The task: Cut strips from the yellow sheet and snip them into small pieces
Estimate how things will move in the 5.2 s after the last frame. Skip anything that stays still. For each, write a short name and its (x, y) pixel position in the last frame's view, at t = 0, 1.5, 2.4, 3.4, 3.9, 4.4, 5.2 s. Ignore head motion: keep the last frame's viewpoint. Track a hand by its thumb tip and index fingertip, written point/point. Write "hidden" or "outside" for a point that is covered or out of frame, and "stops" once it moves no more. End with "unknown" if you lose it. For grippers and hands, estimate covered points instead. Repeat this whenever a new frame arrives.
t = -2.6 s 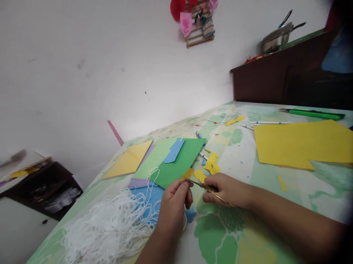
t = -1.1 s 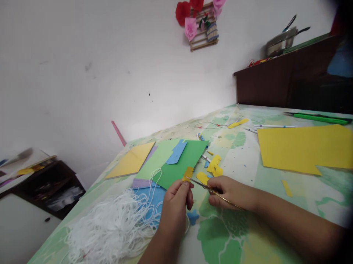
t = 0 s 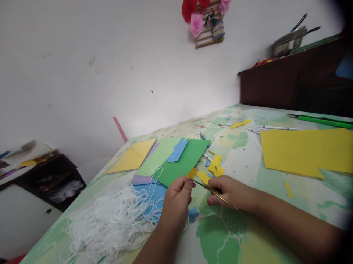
gold-handled scissors: (211, 190) (210, 187) (211, 190) (210, 190) (209, 190) (215, 170) (225, 159)
small yellow strip: (191, 174) (188, 170) (192, 172) (192, 174) (191, 175) (200, 187) (211, 170)
left hand: (191, 179)/(194, 188) (188, 177)/(189, 188) (191, 179)/(192, 189) (190, 180)/(190, 191) (186, 184)/(188, 194) (195, 197)/(192, 204) (205, 189)/(203, 198)
right hand: (205, 203)/(218, 197) (208, 199)/(218, 196) (206, 202)/(218, 197) (206, 207)/(219, 198) (208, 204)/(219, 199) (207, 184)/(208, 183) (213, 168)/(217, 167)

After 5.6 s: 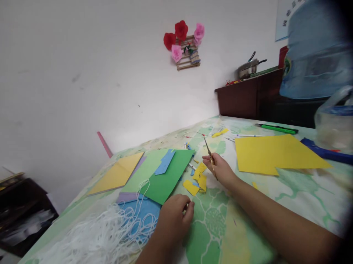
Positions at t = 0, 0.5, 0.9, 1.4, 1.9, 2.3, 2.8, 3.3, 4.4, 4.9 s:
gold-handled scissors: (211, 157) (247, 156) (275, 155) (278, 157) (280, 150) (282, 144) outside outside outside outside
large notched yellow sheet: (270, 155) (270, 155) (262, 151) (263, 149) (262, 151) (262, 152) (278, 188) (297, 190) (246, 238) (237, 247)
left hand: (191, 203)/(191, 211) (191, 202)/(191, 208) (197, 208)/(197, 215) (198, 205)/(197, 213) (196, 204)/(196, 213) (198, 205)/(197, 214) (276, 238)/(243, 199) (286, 237)/(284, 238) outside outside

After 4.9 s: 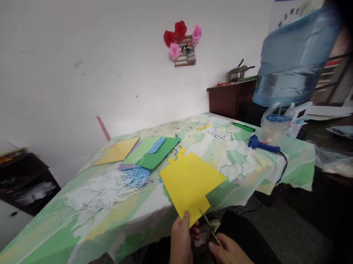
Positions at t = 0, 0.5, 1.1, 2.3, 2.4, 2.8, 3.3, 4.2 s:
gold-handled scissors: (211, 230) (207, 236) (202, 230) (199, 231) (197, 231) (198, 234) (200, 234) (204, 234)
large notched yellow sheet: (190, 185) (181, 187) (183, 186) (179, 186) (179, 186) (179, 184) (175, 186) (178, 194)
left hand: (189, 209)/(192, 216) (185, 213)/(189, 223) (184, 215)/(186, 232) (179, 215)/(182, 229) (178, 215)/(181, 229) (177, 212)/(179, 225) (158, 222)/(160, 233) (177, 223)/(182, 234)
right hand: (205, 242)/(208, 250) (200, 248)/(200, 252) (196, 240)/(197, 248) (190, 237)/(198, 251) (189, 238)/(197, 251) (190, 240)/(196, 251) unknown

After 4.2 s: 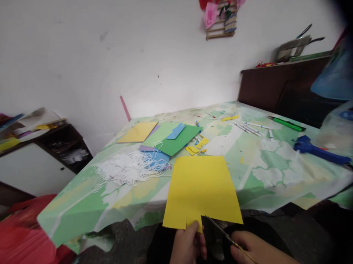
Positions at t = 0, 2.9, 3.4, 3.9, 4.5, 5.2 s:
gold-handled scissors: (228, 238) (250, 192) (287, 142) (204, 154) (198, 147) (193, 153)
large notched yellow sheet: (202, 188) (204, 186) (244, 148) (248, 152) stops
small yellow rectangular cutout: hidden (195, 221) (174, 189) (185, 152) (186, 150) (181, 146)
left hand: (198, 218)/(202, 229) (194, 224)/(193, 235) (179, 190)/(181, 192) (190, 153)/(190, 153) (187, 149)/(186, 151) (183, 147)/(183, 149)
right hand: (228, 252)/(230, 258) (234, 193)/(228, 189) (275, 144)/(290, 152) (198, 152)/(202, 158) (191, 152)/(193, 152) (189, 158)/(196, 159)

